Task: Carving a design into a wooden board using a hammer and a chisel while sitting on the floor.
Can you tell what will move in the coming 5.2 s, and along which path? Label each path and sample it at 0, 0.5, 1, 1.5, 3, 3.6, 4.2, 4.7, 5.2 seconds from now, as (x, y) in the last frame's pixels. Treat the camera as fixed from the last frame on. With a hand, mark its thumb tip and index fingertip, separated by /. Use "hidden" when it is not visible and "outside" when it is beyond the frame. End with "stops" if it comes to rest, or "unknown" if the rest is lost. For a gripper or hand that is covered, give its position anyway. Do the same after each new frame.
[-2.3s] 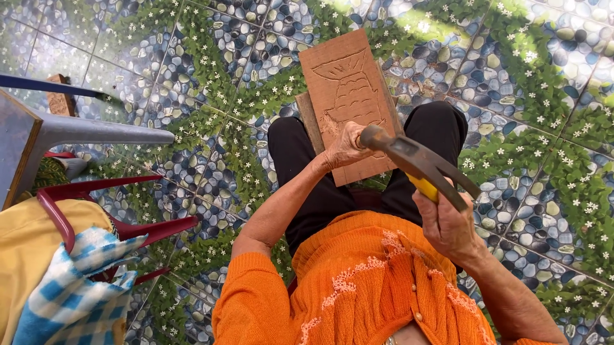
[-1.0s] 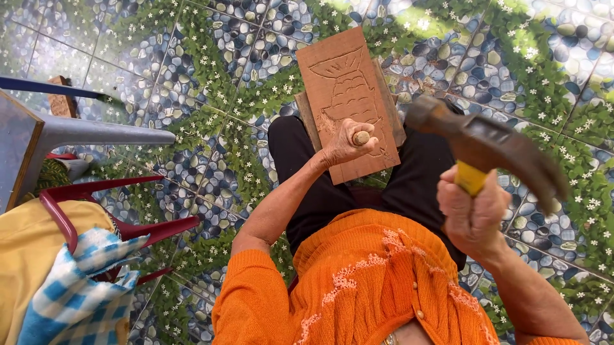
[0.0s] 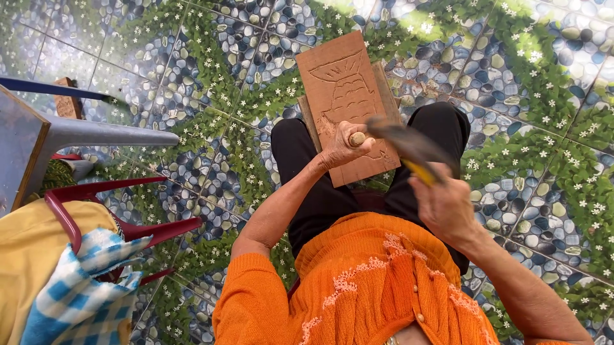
claw hammer with yellow handle: (419, 163) (414, 160) (422, 155) (428, 164) (437, 164) (433, 176) (464, 164) (478, 195) (464, 191)
chisel with wooden handle: (353, 140) (357, 142) (358, 145) (356, 141) (350, 139) (350, 135) (371, 164) (367, 154) (364, 151)
left hand: (374, 143)/(357, 144) (377, 146)/(364, 147) (377, 145)/(366, 150) (374, 142)/(356, 144) (370, 138)/(349, 140) (367, 138)/(363, 135) (401, 169)/(385, 172) (393, 155)/(380, 160) (388, 147)/(370, 153)
right hand: (413, 178)/(416, 177) (417, 185)/(420, 181) (426, 179)/(428, 181) (429, 191)/(428, 189) (431, 186)/(435, 178) (420, 187)/(420, 179) (450, 188)/(452, 191) (457, 209)/(455, 216) (443, 204)/(447, 225)

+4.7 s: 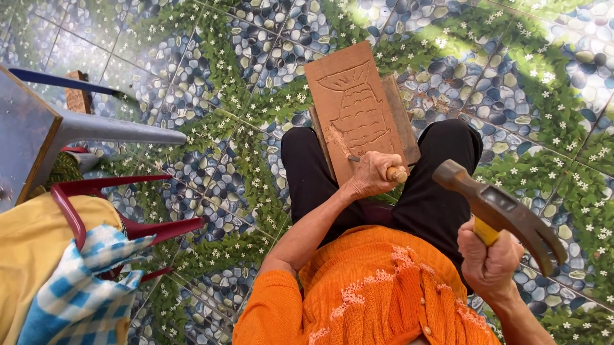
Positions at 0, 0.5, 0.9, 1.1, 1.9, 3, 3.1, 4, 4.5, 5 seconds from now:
claw hammer with yellow handle: (490, 218) (476, 214) (509, 218) (455, 183) (455, 186) (447, 173) (494, 191) (473, 197) (428, 194) (400, 176)
chisel with wooden handle: (377, 168) (375, 165) (372, 161) (370, 162) (346, 137) (357, 149) stops
left hand: (403, 171)/(390, 175) (399, 162)/(381, 168) (395, 157)/(374, 163) (392, 155)/(371, 162) (367, 138)/(351, 144) (375, 148)/(355, 149) (374, 150)/(356, 151) (372, 146)/(362, 153) (376, 145)/(364, 152) (370, 150)/(362, 153)
right hand: (468, 231)/(465, 238) (454, 225)/(457, 247) (473, 229)/(470, 246) (451, 207)/(449, 213) (447, 212)/(446, 216) (440, 194)/(441, 196) (466, 206)/(461, 217) (425, 193)/(427, 190) (416, 200)/(418, 198) (400, 191)/(406, 192)

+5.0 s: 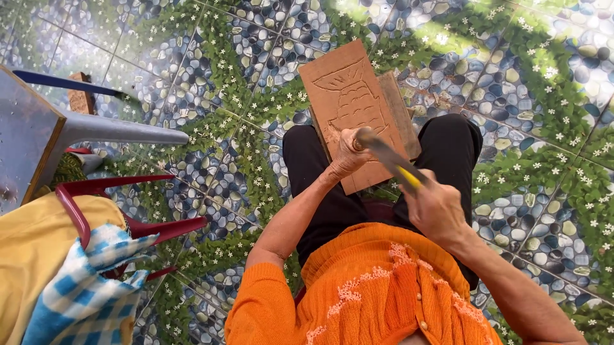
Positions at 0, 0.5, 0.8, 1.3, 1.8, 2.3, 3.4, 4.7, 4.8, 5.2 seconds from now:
claw hammer with yellow handle: (402, 170) (400, 160) (460, 152) (526, 205) (517, 208) (503, 202) (452, 193) (449, 191) (471, 203) (472, 203)
chisel with wooden handle: (356, 144) (355, 142) (355, 140) (382, 167) (378, 163) (376, 160) (381, 170) (372, 161) stops
left hand: (372, 145)/(364, 148) (371, 143)/(362, 147) (375, 139)/(357, 144) (407, 166)/(397, 171) (405, 162)/(396, 167) (405, 158)/(394, 163) (403, 178)/(397, 176) (397, 154)/(381, 165) stops
right hand: (402, 185)/(409, 186) (401, 181)/(412, 175) (445, 182)/(449, 187) (497, 218)/(490, 224) (490, 223)/(483, 239) (478, 215)/(473, 231) (447, 213)/(449, 220) (443, 212)/(445, 215) (455, 221)/(457, 224) (460, 223)/(458, 231)

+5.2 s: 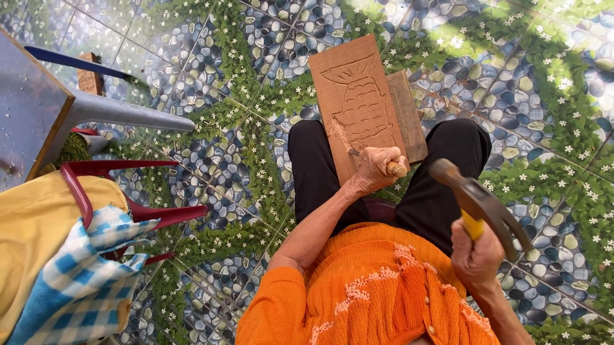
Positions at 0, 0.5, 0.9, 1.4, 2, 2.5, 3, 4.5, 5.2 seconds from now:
claw hammer with yellow handle: (474, 212) (492, 220) (498, 209) (493, 215) (449, 180) (460, 188) (460, 187) (467, 189) (469, 189)
chisel with wooden handle: (380, 162) (378, 160) (378, 160) (378, 159) (373, 157) (339, 100) (303, 76) (401, 174) (397, 170)
left hand: (400, 157)/(389, 166) (398, 155)/(386, 165) (399, 154)/(389, 164) (396, 153)/(385, 161) (397, 152)/(382, 160) (356, 95)/(354, 97) (312, 82)/(305, 58) (449, 202)/(427, 183) (430, 173)/(415, 176)
right hand: (460, 230)/(457, 238) (467, 227)/(467, 238) (475, 218)/(474, 226) (467, 223)/(467, 242) (441, 205)/(448, 208) (449, 205)/(449, 213) (455, 202)/(449, 208) (462, 201)/(454, 207) (460, 202)/(455, 207)

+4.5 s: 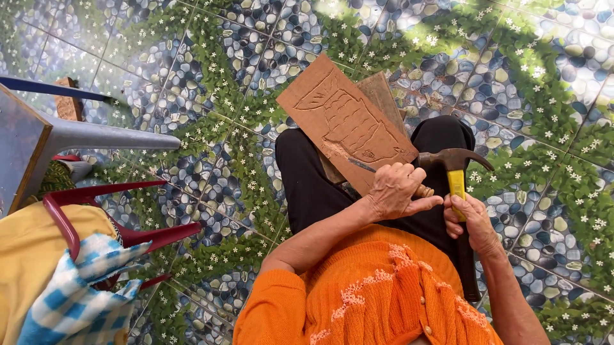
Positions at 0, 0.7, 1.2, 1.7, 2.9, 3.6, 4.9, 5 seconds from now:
claw hammer with yellow handle: (457, 184) (458, 184) (457, 184) (456, 199) (478, 204) (447, 202) (491, 195) (493, 199)
chisel with wooden handle: (390, 176) (386, 172) (382, 169) (379, 164) (389, 181) (382, 170) (380, 177) (383, 180)
left hand: (441, 200)/(416, 183) (418, 172)/(404, 177) (409, 167)/(399, 172) (403, 154)/(389, 165) (416, 177)/(405, 186) (411, 163)/(396, 172) (403, 168)/(390, 181) (409, 173)/(400, 185)
right hand: (453, 197)/(446, 203) (451, 197)/(447, 203) (450, 201)/(446, 208) (445, 219)/(450, 222) (461, 224)/(463, 230) (441, 223)/(448, 229) (470, 215)/(471, 224) (471, 220)/(470, 227)

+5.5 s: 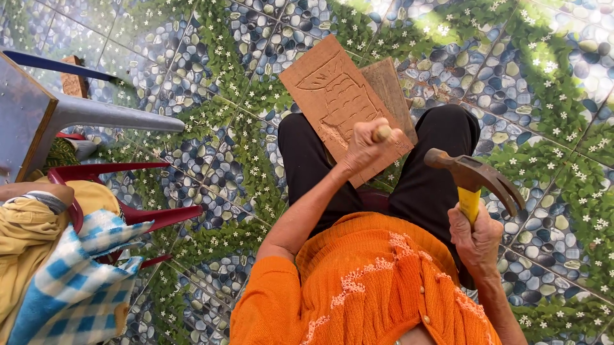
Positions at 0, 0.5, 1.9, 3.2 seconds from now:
claw hammer with yellow handle: (469, 190) (463, 188) (446, 173) (439, 136)
chisel with wooden handle: (371, 137) (353, 123) (358, 126) (362, 140)
left hand: (400, 131)/(380, 142) (377, 116)/(366, 129) (382, 122)/(374, 130) (385, 136)/(362, 143)
right hand: (452, 211)/(455, 216) (449, 207)/(450, 217) (433, 192)/(433, 201) (434, 168)/(436, 176)

